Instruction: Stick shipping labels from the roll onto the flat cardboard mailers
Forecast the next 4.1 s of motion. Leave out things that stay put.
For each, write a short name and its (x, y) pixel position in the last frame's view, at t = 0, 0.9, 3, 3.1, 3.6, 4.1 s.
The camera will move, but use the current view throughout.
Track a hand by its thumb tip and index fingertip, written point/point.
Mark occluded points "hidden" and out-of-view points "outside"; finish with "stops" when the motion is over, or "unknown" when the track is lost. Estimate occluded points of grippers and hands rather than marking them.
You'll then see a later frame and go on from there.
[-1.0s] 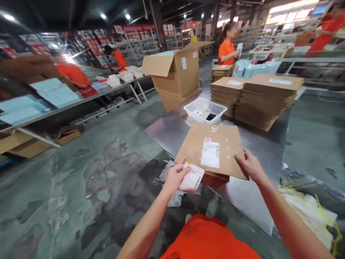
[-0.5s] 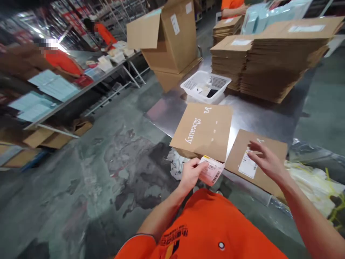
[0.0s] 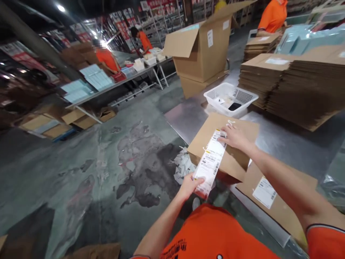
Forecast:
strip of shipping labels: (208, 167) (221, 180) (212, 161) (209, 159) (218, 174) (213, 185)
flat Sbeauty cardboard mailer: (225, 145) (280, 171) (321, 84) outside (283, 186) (283, 186)
left hand: (204, 182)/(203, 181) (220, 182)/(221, 184) (210, 163)/(210, 166) (209, 163)/(208, 165) (216, 179)/(214, 183) (212, 170)/(206, 176)
right hand: (221, 136)/(223, 131) (304, 184)/(304, 176) outside outside (260, 184)/(262, 163) (215, 173)/(215, 175)

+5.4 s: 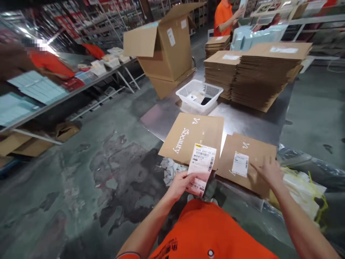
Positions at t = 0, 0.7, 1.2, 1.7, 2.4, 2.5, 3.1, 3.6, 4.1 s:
strip of shipping labels: (201, 169) (180, 162) (159, 150) (207, 170) (187, 168) (187, 166) (168, 153) (206, 167) (190, 170)
flat Sbeauty cardboard mailer: (247, 163) (238, 158) (238, 158) (238, 158) hidden hidden hidden hidden hidden
flat Sbeauty cardboard mailer: (194, 137) (194, 137) (194, 137) (242, 148) (243, 158) (243, 158) (243, 158) hidden hidden
flat Sbeauty cardboard mailer: hidden hidden hidden (193, 136) (193, 136) (193, 136) (193, 136) (245, 158) (249, 161)
left hand: (197, 173)/(199, 176) (176, 159)/(173, 167) (157, 152)/(158, 156) (203, 171)/(207, 173) (185, 159)/(182, 162) (184, 156)/(178, 165) (165, 158)/(168, 161) (203, 171)/(205, 176) (191, 160)/(188, 160)
right hand: (248, 159)/(257, 154) (185, 139)/(187, 143) (171, 154)/(172, 142) (256, 155)/(263, 154) (188, 158)/(189, 162) (188, 147)/(190, 151) (180, 149)/(180, 140) (256, 158)/(263, 156) (191, 158)/(192, 162)

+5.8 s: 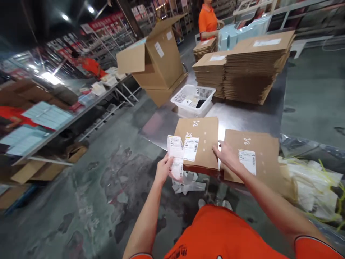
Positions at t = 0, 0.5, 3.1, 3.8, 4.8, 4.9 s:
strip of shipping labels: (175, 156) (182, 152) (198, 166) (190, 176) (193, 161) (202, 164)
flat Sbeauty cardboard mailer: (197, 142) (202, 143) hidden (211, 160) stops
flat Sbeauty cardboard mailer: hidden hidden (183, 142) (183, 142) (207, 136) (227, 140)
left hand: (172, 157)/(173, 155) (182, 155)/(183, 156) (194, 173)/(198, 169) (188, 168)/(186, 166) (187, 165)/(192, 162) (197, 170)/(202, 168)
right hand: (212, 145)/(215, 144) (236, 151)/(234, 147) unknown

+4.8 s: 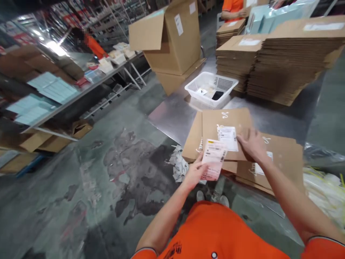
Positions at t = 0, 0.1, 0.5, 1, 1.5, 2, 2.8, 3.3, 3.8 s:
strip of shipping labels: (213, 160) (223, 165) (229, 175) (207, 161) (186, 154) (233, 174) (205, 165) (188, 154) (232, 177)
flat Sbeauty cardboard mailer: (227, 134) (249, 141) (271, 163) (271, 163) (271, 163) hidden hidden hidden hidden
flat Sbeauty cardboard mailer: (193, 140) (193, 140) (193, 140) (193, 140) (193, 140) (264, 152) (269, 160) (269, 160) hidden
left hand: (207, 163)/(210, 160) (219, 170)/(222, 169) (226, 180)/(224, 185) (204, 163)/(201, 168) (184, 159)/(186, 160) (230, 180)/(232, 182) (201, 169)/(199, 173) (183, 156)/(185, 155) (226, 178)/(228, 182)
right hand: (239, 135)/(251, 129) (262, 143)/(276, 139) (244, 158)/(239, 151) (212, 138)/(211, 142) (199, 146)/(199, 136) (274, 156)/(293, 155) (210, 139)/(210, 140) (197, 152)/(197, 141) unknown

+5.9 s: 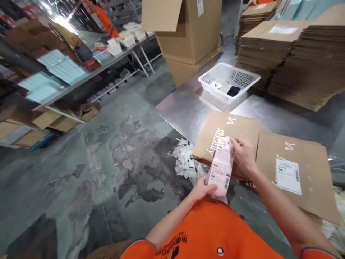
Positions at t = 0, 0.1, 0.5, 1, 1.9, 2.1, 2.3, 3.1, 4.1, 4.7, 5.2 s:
strip of shipping labels: (220, 171) (215, 167) (196, 151) (245, 176) (218, 165) (210, 181) (196, 165) (241, 180) (217, 167) (202, 155) (238, 183)
flat Sbeauty cardboard mailer: (229, 142) (229, 142) (229, 142) (282, 159) (294, 172) (294, 172) (294, 172) hidden hidden hidden hidden
flat Sbeauty cardboard mailer: hidden hidden hidden hidden hidden hidden hidden (229, 143) (229, 143) (229, 143) (297, 173)
right hand: (230, 140)/(227, 143) (228, 135)/(229, 134) (214, 143)/(216, 132) (302, 168)/(312, 165) (226, 142)/(226, 146) (225, 134)/(227, 133) (215, 142)/(216, 133) (285, 171)/(287, 160) (227, 138)/(227, 138) (214, 158)/(214, 148) (325, 184)/(324, 169)

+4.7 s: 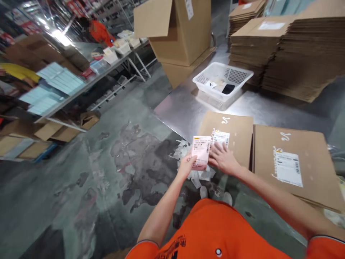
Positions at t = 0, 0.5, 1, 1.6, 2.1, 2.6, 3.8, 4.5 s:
strip of shipping labels: (201, 153) (237, 177) (222, 170) (205, 180) (201, 148) (236, 178) (210, 172) (192, 152)
flat Sbeauty cardboard mailer: (226, 139) (295, 164) (294, 166) (294, 166) (294, 166) hidden hidden hidden
flat creased cardboard mailer: hidden (226, 140) (226, 140) (226, 140) (226, 140) hidden (296, 162) (296, 162)
left hand: (198, 156)/(198, 156) (237, 182)/(234, 182) (223, 163)/(219, 162) (199, 182)/(198, 184) (197, 150)/(198, 148) (229, 180)/(228, 179) (209, 180)/(206, 179) (194, 157)/(194, 157)
right hand: (213, 155)/(212, 145) (322, 172)/(321, 157) unknown

